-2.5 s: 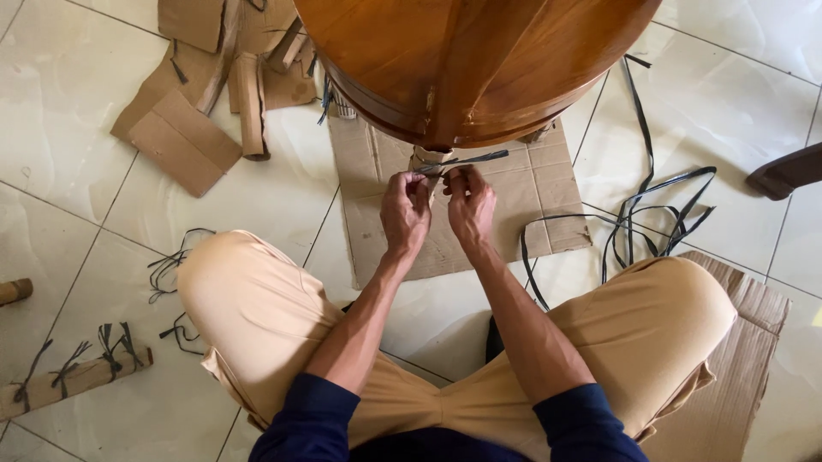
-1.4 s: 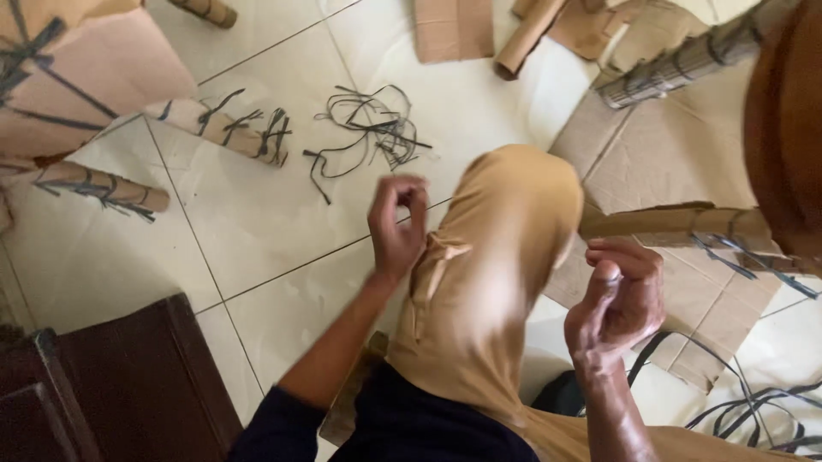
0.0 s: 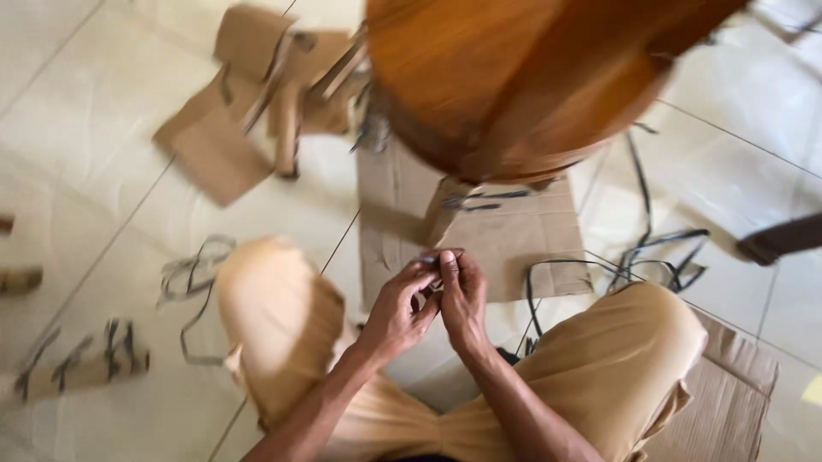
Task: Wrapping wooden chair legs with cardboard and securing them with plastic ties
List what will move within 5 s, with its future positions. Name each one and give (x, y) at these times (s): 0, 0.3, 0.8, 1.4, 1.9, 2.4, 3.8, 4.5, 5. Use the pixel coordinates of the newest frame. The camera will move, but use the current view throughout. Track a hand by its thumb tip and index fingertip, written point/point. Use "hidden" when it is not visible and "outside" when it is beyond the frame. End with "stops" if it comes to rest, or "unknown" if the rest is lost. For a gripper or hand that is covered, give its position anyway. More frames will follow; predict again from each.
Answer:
black plastic tie: (434, 259) (460, 277) (468, 242) (462, 239) (425, 219) (421, 209) (440, 236) (440, 242) (445, 235)
left hand: (441, 296)/(450, 273) (449, 265)/(446, 237) (446, 230)/(430, 188) (439, 224)/(437, 211) (434, 220)/(434, 209) (410, 195)/(425, 196) (434, 225)/(439, 236) (448, 229)/(449, 238) (446, 232)/(447, 240)
right hand: (447, 252)/(430, 253) (481, 263)/(471, 264) (468, 229)/(466, 229) (454, 226)/(452, 228) (436, 227)/(436, 214) (429, 231)/(429, 217) (455, 258)/(450, 253) (435, 261)/(429, 265) (451, 229)/(449, 228)

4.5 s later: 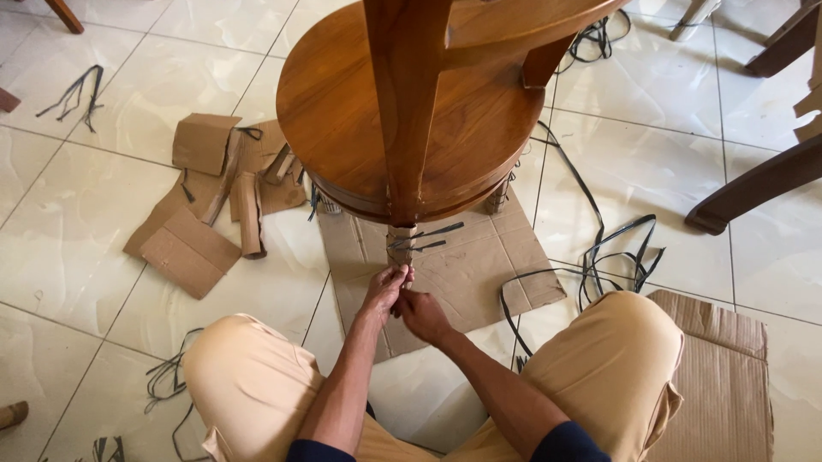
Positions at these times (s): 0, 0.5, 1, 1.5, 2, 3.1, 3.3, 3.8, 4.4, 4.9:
black plastic tie: (402, 280) (405, 271) (406, 266) (402, 276) (401, 272) (398, 260) (399, 258) (401, 263) (403, 259) (405, 256)
left hand: (406, 266)/(410, 274) (405, 269)/(408, 276) (403, 280)/(407, 283) (402, 290)/(403, 290) (395, 289)/(400, 286) (395, 265)/(395, 265) (398, 268)/(400, 263) (390, 268)/(394, 280) (381, 269)/(384, 285) (399, 269)/(390, 266)
right hand: (401, 299)/(397, 304) (408, 265)/(407, 264) (403, 269)/(402, 268) (408, 269)/(406, 271) (409, 275)/(404, 269) (406, 270)/(402, 264) (408, 268)/(408, 266) (413, 267)/(413, 269) (430, 245)/(424, 251) (423, 243)/(421, 250)

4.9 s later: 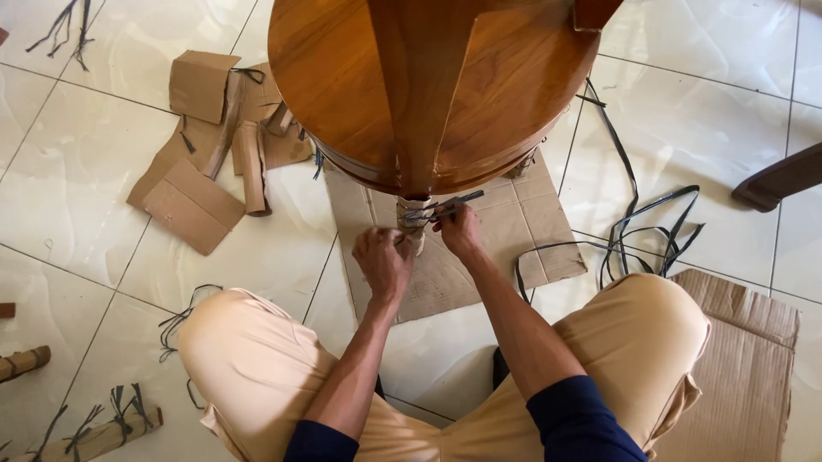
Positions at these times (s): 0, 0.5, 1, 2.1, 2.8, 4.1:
left hand: (411, 239)/(401, 235) (421, 232)/(417, 233) (418, 226)/(419, 229) (423, 228)/(419, 225) (422, 226)/(418, 225) (412, 227)/(416, 224)
right hand: (438, 210)/(435, 218) (441, 208)/(439, 215) (443, 225)/(439, 230) (435, 232)/(436, 223) (435, 232)/(435, 233) (422, 235)/(418, 224)

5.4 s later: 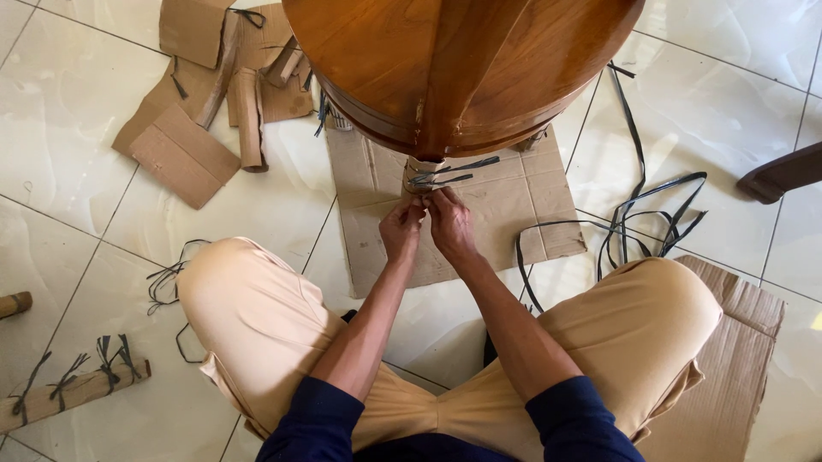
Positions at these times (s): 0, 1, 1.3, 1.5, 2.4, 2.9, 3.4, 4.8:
black plastic tie: (423, 196) (427, 202) (429, 203) (428, 201) (426, 200) (432, 181) stops
black plastic tie: (177, 335) (177, 335) (177, 335) (177, 335) (177, 335) (177, 335) (177, 335) (380, 237)
left hand: (420, 203)/(421, 200) (423, 206)/(424, 206) (425, 206)/(426, 207) (424, 208)/(425, 208) (411, 205)/(412, 207) (413, 204)/(412, 198) (219, 291)/(207, 290) (414, 331)/(400, 274)
right hand: (427, 200)/(425, 201) (433, 200)/(433, 205) (439, 197)/(437, 202) (434, 199)/(434, 202) (447, 195)/(445, 195) (449, 192)/(447, 200) (421, 222)/(420, 230) (398, 215)/(367, 224)

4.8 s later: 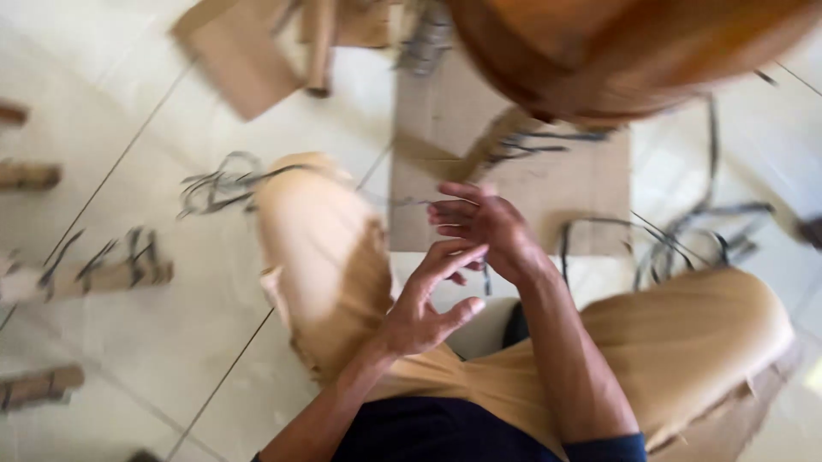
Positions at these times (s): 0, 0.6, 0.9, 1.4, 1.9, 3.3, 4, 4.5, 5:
black plastic tie: (430, 205) (553, 222) (534, 217) (495, 173) (487, 169) (480, 196) (473, 199) (473, 200) (474, 192)
left hand: (483, 305)/(484, 246) (487, 210)/(494, 181) (488, 188)/(480, 153) (484, 174)/(473, 148) (449, 158)/(460, 159) (496, 200)/(496, 194) (484, 219)/(486, 211) (477, 212)/(478, 213) (469, 179)/(480, 190)
right hand: (491, 186)/(447, 187) (550, 227)/(558, 227) (541, 197)/(538, 188) (502, 181)/(506, 179) (521, 187)/(515, 191) (508, 203)/(509, 204) (493, 196)/(488, 201) (500, 205)/(494, 198) (501, 199)/(499, 202)

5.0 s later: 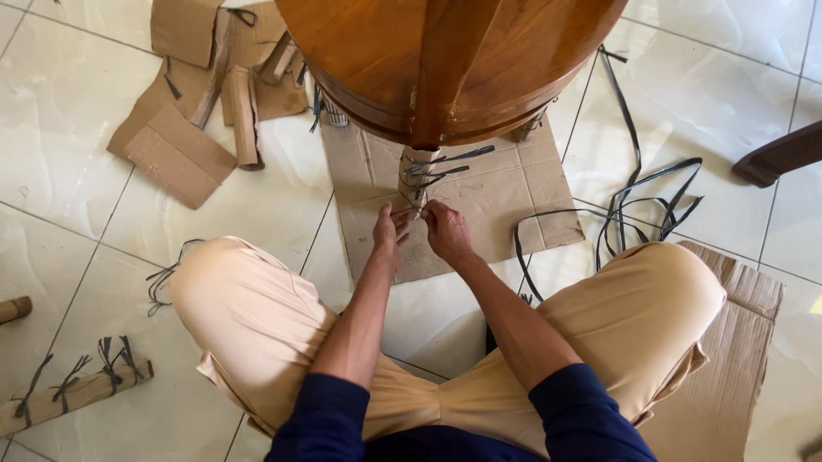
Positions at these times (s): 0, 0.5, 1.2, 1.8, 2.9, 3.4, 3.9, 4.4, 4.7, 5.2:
left hand: (391, 204)/(408, 209) (412, 212)/(415, 207) (392, 208)/(392, 206) (376, 203)/(374, 204) (401, 215)/(401, 215) (415, 210)/(413, 214) (415, 207)/(415, 214) (415, 208)/(412, 211) (411, 209)/(408, 215) (412, 206)/(407, 208)
right hand: (424, 213)/(424, 216) (422, 213)/(423, 217) (428, 213)/(430, 208) (458, 194)/(453, 196) (457, 174)/(453, 177) (464, 173)/(458, 174) (455, 182)/(461, 166) (423, 202)/(419, 208) (424, 209)/(417, 212) (420, 213)/(418, 219)

